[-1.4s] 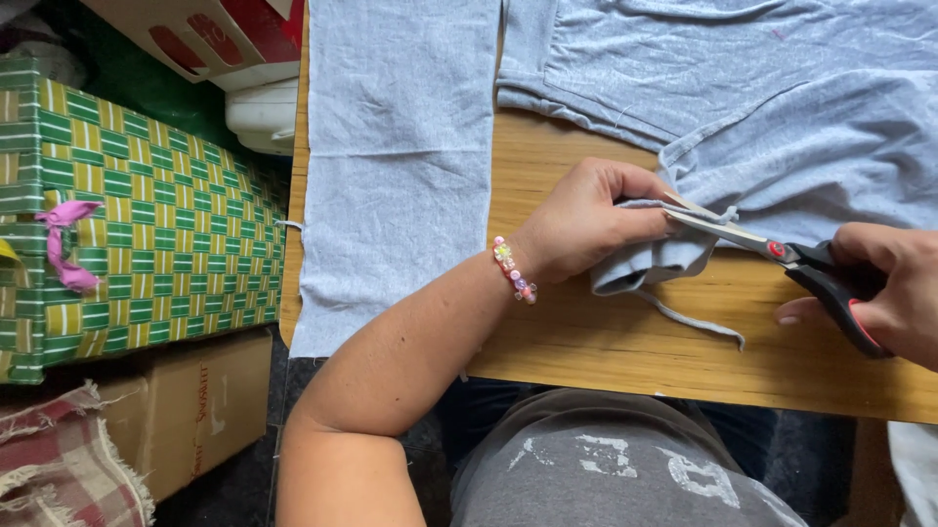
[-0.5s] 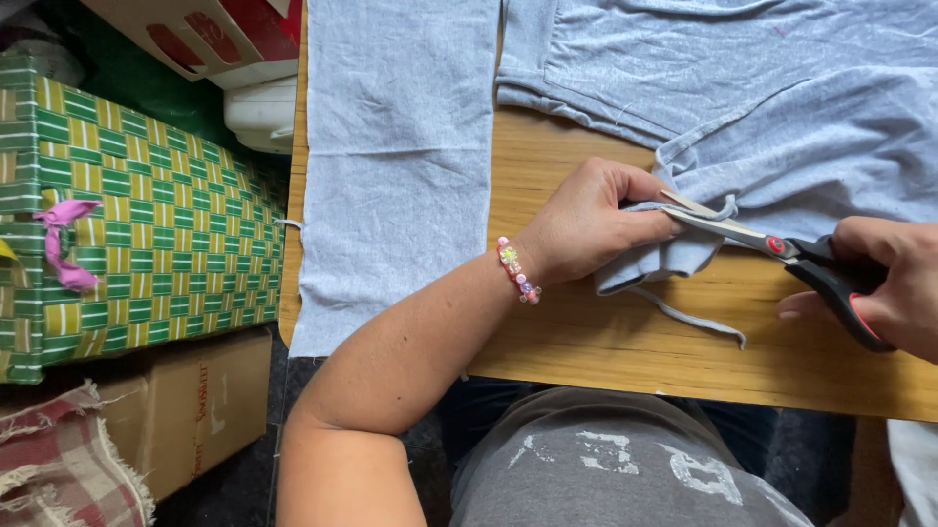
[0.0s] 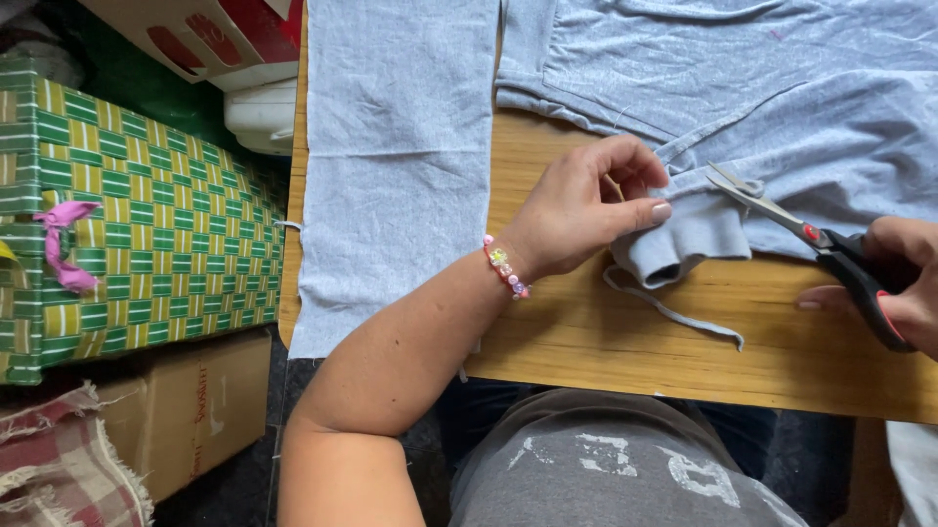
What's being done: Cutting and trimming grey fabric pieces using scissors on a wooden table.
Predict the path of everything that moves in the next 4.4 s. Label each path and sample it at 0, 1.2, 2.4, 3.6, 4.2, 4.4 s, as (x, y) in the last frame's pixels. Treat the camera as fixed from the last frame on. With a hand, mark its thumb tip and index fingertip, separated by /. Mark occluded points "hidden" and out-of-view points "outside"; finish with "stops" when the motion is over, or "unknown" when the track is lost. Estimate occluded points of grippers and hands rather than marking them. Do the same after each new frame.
scissors with black and red handles: (812, 234) (774, 255) (755, 244) (763, 240) stops
left hand: (669, 214)/(653, 206) (694, 229)/(697, 216) (678, 217)/(691, 211) (677, 222)/(686, 218) (660, 229)/(689, 215) (678, 226)/(685, 220)
right hand: (797, 303)/(893, 290) (767, 326)/(849, 319) (751, 320)/(815, 282) (761, 309)/(845, 293) (754, 310)/(823, 277) (760, 305)/(847, 282)

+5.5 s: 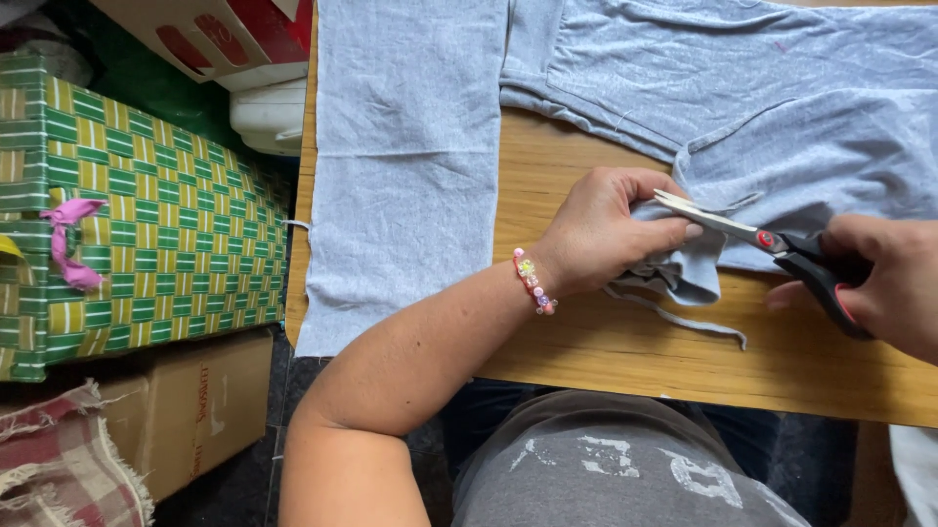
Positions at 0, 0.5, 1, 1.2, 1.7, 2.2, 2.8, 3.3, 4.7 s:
scissors with black and red handles: (768, 240) (790, 221) (820, 195) (834, 182) stops
grey fabric piece with ribbed cuff: (794, 181) (780, 201) (784, 208) (773, 198) (767, 179) (770, 174) (773, 163) stops
left hand: (692, 228)/(693, 225) (654, 189)/(660, 176) (686, 200)/(696, 142) (700, 207)/(695, 99) (678, 212)/(721, 187) (689, 229)/(669, 217) (682, 185)/(669, 193) (682, 191)/(691, 181) (671, 208)/(679, 199)

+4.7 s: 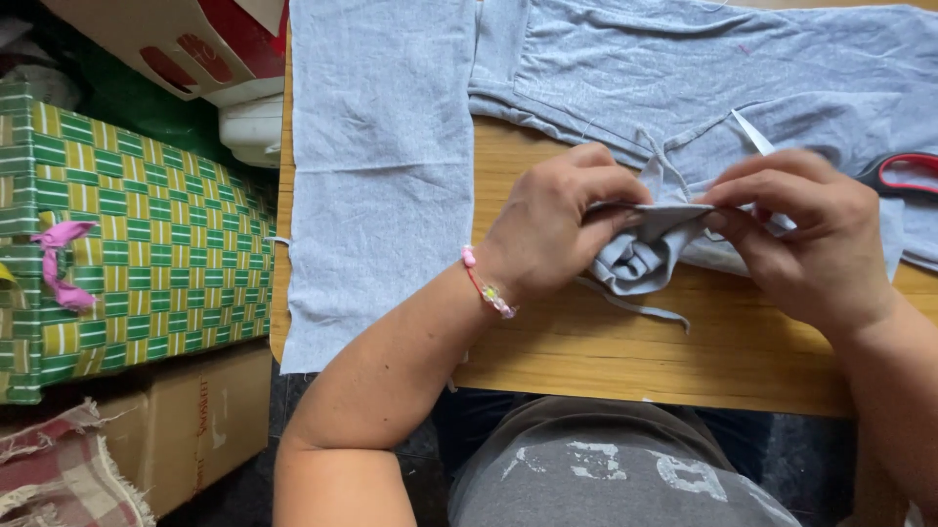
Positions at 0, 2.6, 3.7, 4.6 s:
scissors with black and red handles: (803, 184) (937, 219) (765, 268) (743, 254)
grey fabric piece with ribbed cuff: (740, 164) (759, 208) (758, 202) (755, 198)
left hand: (638, 215)/(645, 206) (656, 206)/(649, 207) (663, 211)/(656, 214) (673, 232)/(674, 227)
right hand: (708, 214)/(704, 202) outside/(883, 208) (783, 358)/(813, 339) (758, 332)/(792, 303)

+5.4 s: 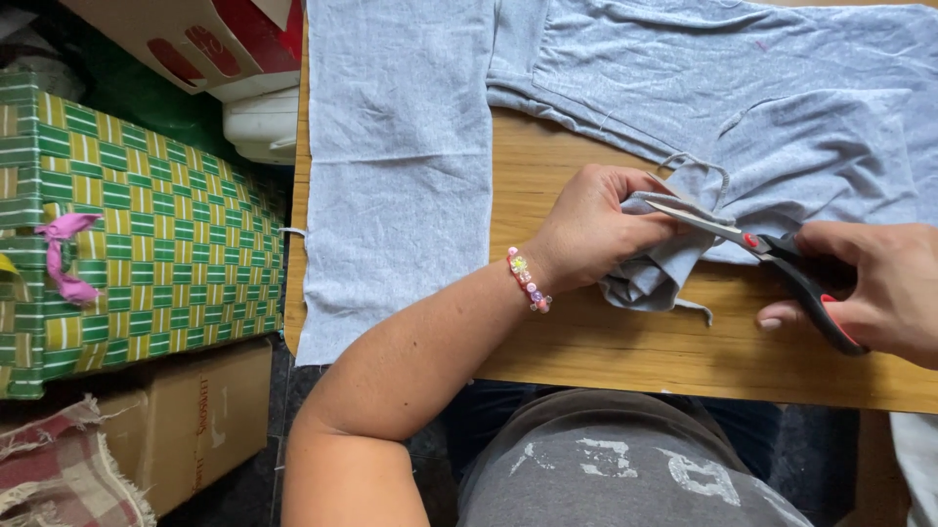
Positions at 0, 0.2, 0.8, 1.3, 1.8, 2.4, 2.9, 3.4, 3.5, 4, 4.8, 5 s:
scissors with black and red handles: (750, 242) (761, 243) (754, 238) (771, 243) (755, 242) (761, 240) (826, 189) (904, 126) stops
grey fabric piece with ribbed cuff: (774, 184) (773, 183) (775, 181) (774, 183) (774, 184) (776, 182) (775, 196) (783, 195) (778, 193) (770, 179) (775, 173) (781, 165)
left hand: (687, 227)/(691, 214) (687, 223)/(690, 214) (678, 230)/(688, 221) (687, 227)/(688, 224) (670, 236)/(691, 222) (690, 232)/(690, 227) (658, 194)/(664, 174) (682, 213)/(681, 198) (684, 214)/(681, 203) (695, 212)/(682, 165) (657, 192)/(663, 185) (650, 191)/(673, 160)
right hand: (762, 320)/(798, 287) (765, 315)/(822, 301) (761, 316)/(812, 287) (774, 309)/(852, 298) (762, 315)/(838, 287) (769, 309)/(845, 294) unknown

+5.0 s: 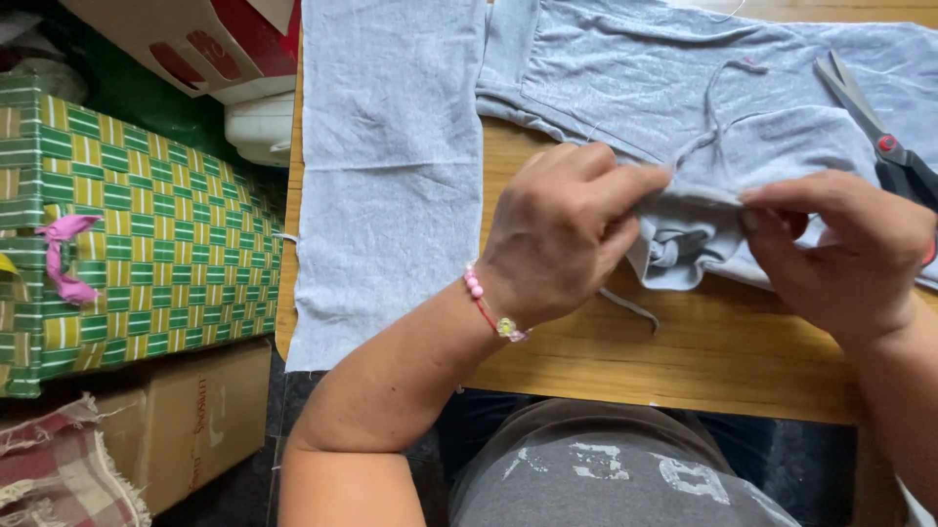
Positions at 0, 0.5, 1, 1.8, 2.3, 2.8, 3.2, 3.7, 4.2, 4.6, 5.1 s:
scissors with black and red handles: (888, 145) (888, 145) (888, 145) (888, 145) (896, 214) (900, 254) (767, 287) (746, 259) (735, 248) (749, 248) (769, 262)
grey fabric piece with ribbed cuff: (762, 181) (759, 181) (755, 179) (758, 216) (763, 218) (759, 219) (756, 220) (757, 213) stops
left hand: (632, 205)/(653, 176) (624, 188)/(645, 191) (675, 239)/(667, 215) (664, 219)/(659, 208) (663, 221)/(667, 208) (661, 192)/(657, 191) (651, 193)/(659, 196) (659, 208)/(668, 199) (667, 231)/(677, 218) (673, 241)/(678, 225) (664, 221)/(665, 208)
right hand: (752, 198)/(753, 195) (719, 214)/(724, 206) (709, 217)/(711, 212) (809, 172)/(836, 147) unknown

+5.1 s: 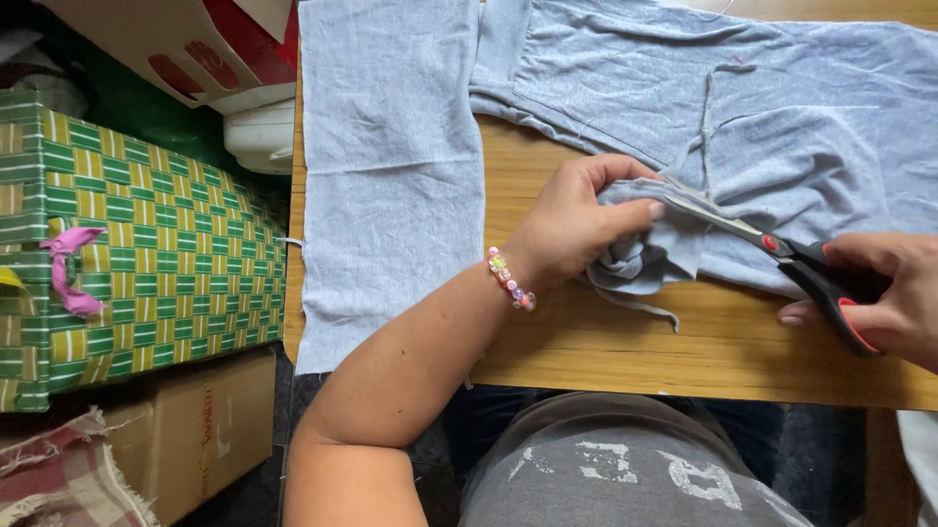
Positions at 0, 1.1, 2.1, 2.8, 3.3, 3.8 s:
scissors with black and red handles: (771, 243) (753, 244) (763, 245) (746, 240) stops
left hand: (664, 209)/(664, 197) (676, 212)/(674, 207) (677, 217)/(666, 207) (668, 225)/(677, 207) (659, 223)/(670, 210) (671, 233)/(669, 229)
right hand: (782, 318)/(875, 299) (761, 320)/(833, 307) (769, 316)/(856, 298) (753, 312)/(823, 292) (758, 309)/(833, 290) (751, 304)/(845, 281)

